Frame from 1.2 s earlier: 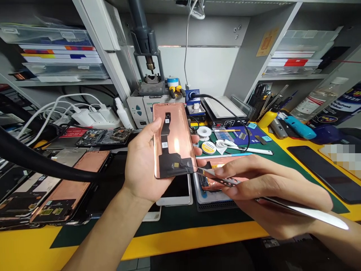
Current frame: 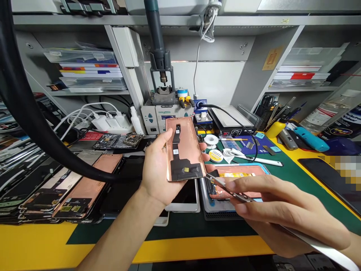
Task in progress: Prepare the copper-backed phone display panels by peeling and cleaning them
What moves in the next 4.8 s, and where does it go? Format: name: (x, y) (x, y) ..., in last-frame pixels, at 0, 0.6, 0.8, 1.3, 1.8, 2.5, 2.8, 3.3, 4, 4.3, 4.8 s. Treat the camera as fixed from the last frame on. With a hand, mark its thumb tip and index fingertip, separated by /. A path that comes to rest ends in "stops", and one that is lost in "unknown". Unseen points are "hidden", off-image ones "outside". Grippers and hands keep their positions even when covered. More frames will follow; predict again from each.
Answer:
copper-backed display panel with black flex cable: (184, 148) (185, 148) (186, 148) (189, 151) (190, 153) (192, 153) (187, 147) (190, 145) (195, 148) (196, 150) (199, 151)
long metal tweezers: (274, 219) (275, 221) (272, 214) (269, 196) (269, 193) (269, 187) (272, 172) (229, 204) (221, 199) stops
left hand: (175, 131)/(197, 131) (176, 131)/(199, 131) (180, 131)/(200, 131) (186, 135)/(206, 141) (187, 135)/(208, 140) (190, 137)/(209, 142) (187, 131)/(207, 139) (182, 127)/(201, 130) (188, 130)/(208, 142) (190, 133)/(208, 147) (191, 132)/(210, 154)
right hand: (248, 207)/(238, 212) (245, 206)/(237, 210) (245, 201)/(241, 215) (245, 200)/(244, 203) (244, 197)/(243, 198) (245, 194)/(245, 194) (258, 168)/(244, 172) (222, 184)/(213, 179) (222, 184)/(213, 178) (220, 185)/(215, 185) (219, 184)/(220, 192)

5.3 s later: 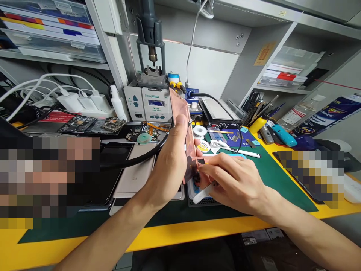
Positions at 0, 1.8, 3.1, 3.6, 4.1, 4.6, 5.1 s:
copper-backed display panel with black flex cable: hidden (178, 125) (169, 132) (180, 137) (180, 134) (185, 138) (186, 138)
long metal tweezers: (208, 189) (271, 142) (227, 147) (219, 155) (202, 178) (202, 181) (203, 181)
right hand: (210, 173)/(203, 173) (303, 109)/(245, 139) (247, 163)/(230, 154) (221, 164)/(214, 167) (211, 180)/(204, 174) (209, 184)/(208, 182) (209, 185)/(208, 184)

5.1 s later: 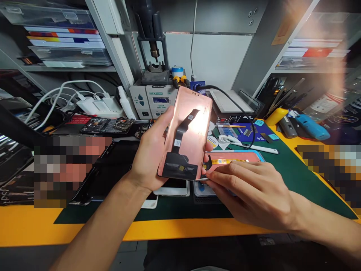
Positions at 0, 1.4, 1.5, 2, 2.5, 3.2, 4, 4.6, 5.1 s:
copper-backed display panel with black flex cable: (187, 134) (189, 137) (189, 137) (190, 138) (190, 137) (190, 139) (189, 138) (188, 138) (190, 127)
long metal tweezers: (206, 179) (206, 181) (206, 181) (207, 181) (206, 181) (208, 179) (207, 180) (208, 179) (212, 187)
left hand: (173, 108)/(204, 115) (177, 108)/(211, 119) (177, 110)/(211, 119) (178, 111)/(212, 121) (179, 110)/(213, 120) (180, 112)/(211, 120) (179, 112)/(211, 119) (177, 113)/(212, 123) (171, 104)/(207, 108)
right hand: (213, 183)/(212, 183) (214, 182)/(210, 182) (215, 183)/(210, 183) (215, 183)/(211, 181) (213, 183)/(210, 181) (216, 181)/(211, 181) (215, 181)/(213, 182) (217, 181)/(213, 181) (216, 186)/(222, 202)

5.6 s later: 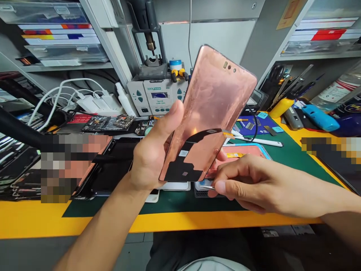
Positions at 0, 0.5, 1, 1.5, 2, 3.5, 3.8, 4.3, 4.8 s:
copper-backed display panel with black flex cable: (204, 120) (209, 125) (213, 126) (214, 125) (211, 130) (213, 130) (211, 131) (207, 132) (205, 132)
left hand: (177, 98)/(221, 102) (175, 108)/(213, 97) (161, 118)/(193, 102) (162, 119)/(195, 100) (171, 117)/(196, 102) (173, 116)/(206, 102) (180, 114)/(218, 104) (193, 111)/(223, 103) (192, 109)/(228, 110)
right hand: (212, 190)/(221, 202) (211, 197)/(229, 198) (210, 198)/(226, 201) (210, 201)/(223, 202) (212, 201)/(224, 203) (208, 198)/(218, 200) (210, 199)/(219, 197) (209, 198)/(230, 206) (207, 195)/(212, 202)

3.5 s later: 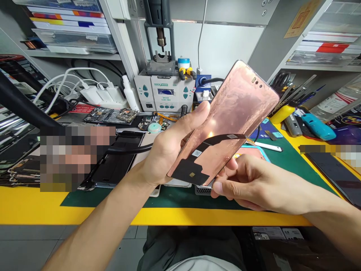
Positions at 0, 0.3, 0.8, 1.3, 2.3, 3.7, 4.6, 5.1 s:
copper-backed display panel with black flex cable: (221, 129) (219, 129) (216, 129) (214, 130) (207, 125) (194, 128) stops
long metal tweezers: (210, 187) (210, 187) (209, 186) (210, 185) (213, 181) (208, 172) stops
left hand: (182, 112)/(216, 101) (190, 110)/(228, 104) (205, 108)/(234, 102) (204, 106)/(239, 110) (195, 97)/(235, 109) (183, 100)/(215, 111) stops
right hand: (212, 193)/(220, 197) (213, 195)/(222, 194) (212, 194)/(232, 203) (211, 191)/(214, 199) (216, 190)/(214, 188) (218, 172)/(216, 172) stops

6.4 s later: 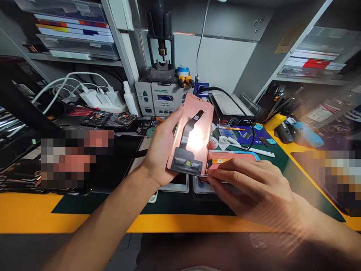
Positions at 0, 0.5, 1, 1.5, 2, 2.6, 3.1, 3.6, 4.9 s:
copper-backed display panel with black flex cable: (192, 135) (190, 138) (191, 140) (192, 131) (194, 130) (195, 130) (198, 123) hidden (218, 123)
long metal tweezers: (206, 177) (206, 177) (208, 175) (207, 175) (207, 176) (206, 176) (215, 173) (211, 184) (209, 187)
left hand: (184, 108)/(210, 118) (186, 113)/(208, 120) (193, 118)/(206, 124) (182, 105)/(214, 117) (180, 101)/(216, 120) (182, 106)/(220, 117) (177, 110)/(209, 101) unknown
right hand: (213, 177)/(212, 178) (214, 179)/(212, 180) (218, 177)/(216, 177) (215, 176)/(213, 176) (214, 178)/(213, 177) (214, 179)/(214, 181) (219, 177)/(218, 181) (215, 187)/(219, 197) (212, 189)/(224, 200)

